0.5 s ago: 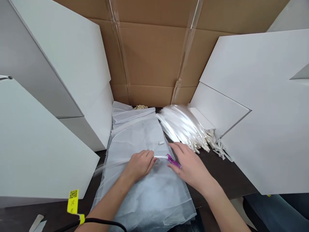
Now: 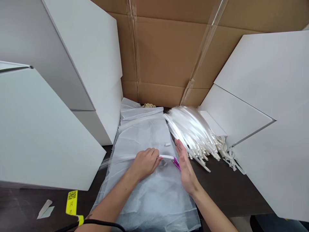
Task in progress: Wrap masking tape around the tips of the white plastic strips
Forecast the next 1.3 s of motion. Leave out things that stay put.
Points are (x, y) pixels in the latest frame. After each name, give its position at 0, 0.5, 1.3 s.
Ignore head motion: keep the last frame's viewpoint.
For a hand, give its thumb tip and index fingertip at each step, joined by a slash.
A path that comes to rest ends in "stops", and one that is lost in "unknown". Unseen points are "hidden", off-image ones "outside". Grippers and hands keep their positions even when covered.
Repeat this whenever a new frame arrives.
small bundle of white plastic strips: (137, 157) (138, 156) (141, 152)
left hand: (161, 157)/(156, 159) (158, 155)/(157, 155) (160, 151)/(161, 153)
right hand: (182, 156)/(179, 141) (194, 146)/(178, 135) (186, 140)/(173, 130)

